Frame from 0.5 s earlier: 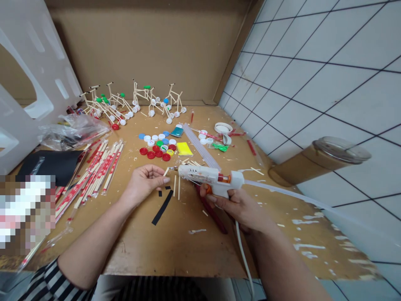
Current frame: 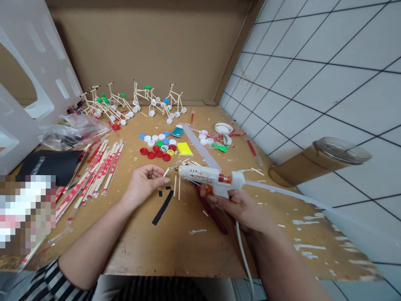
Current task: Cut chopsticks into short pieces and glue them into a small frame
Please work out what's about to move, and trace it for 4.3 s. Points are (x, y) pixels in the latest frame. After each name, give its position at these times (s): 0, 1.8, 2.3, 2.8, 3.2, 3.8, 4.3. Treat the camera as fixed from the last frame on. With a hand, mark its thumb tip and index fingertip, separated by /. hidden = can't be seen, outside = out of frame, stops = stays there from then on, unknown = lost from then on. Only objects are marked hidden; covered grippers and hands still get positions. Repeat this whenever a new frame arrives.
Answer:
white hot glue gun: (212, 178) hidden (257, 179) stops
small black rectangular piece: (168, 188) (168, 188) (168, 188) (168, 188) (167, 188) (168, 181) (168, 175)
left hand: (171, 180)/(164, 175) (172, 178)/(165, 175) (171, 176)/(164, 174) stops

